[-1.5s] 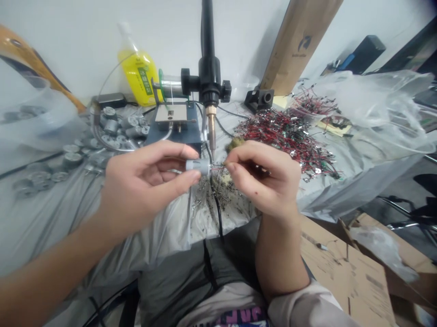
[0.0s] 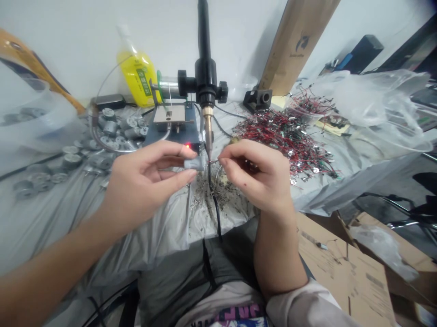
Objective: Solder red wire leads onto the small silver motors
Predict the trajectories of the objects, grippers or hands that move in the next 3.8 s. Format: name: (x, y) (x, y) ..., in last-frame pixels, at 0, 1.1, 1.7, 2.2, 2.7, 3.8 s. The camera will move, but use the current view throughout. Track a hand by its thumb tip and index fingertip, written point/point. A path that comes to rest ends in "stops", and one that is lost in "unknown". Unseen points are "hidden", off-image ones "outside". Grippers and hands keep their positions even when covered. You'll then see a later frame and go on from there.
left hand: (195, 174)/(193, 157) (196, 171)/(193, 157) (190, 166)/(187, 152) (196, 168)/(192, 151) stops
right hand: (223, 161)/(221, 165) (225, 162)/(222, 168) (231, 160)/(225, 167) (231, 158)/(227, 164) stops

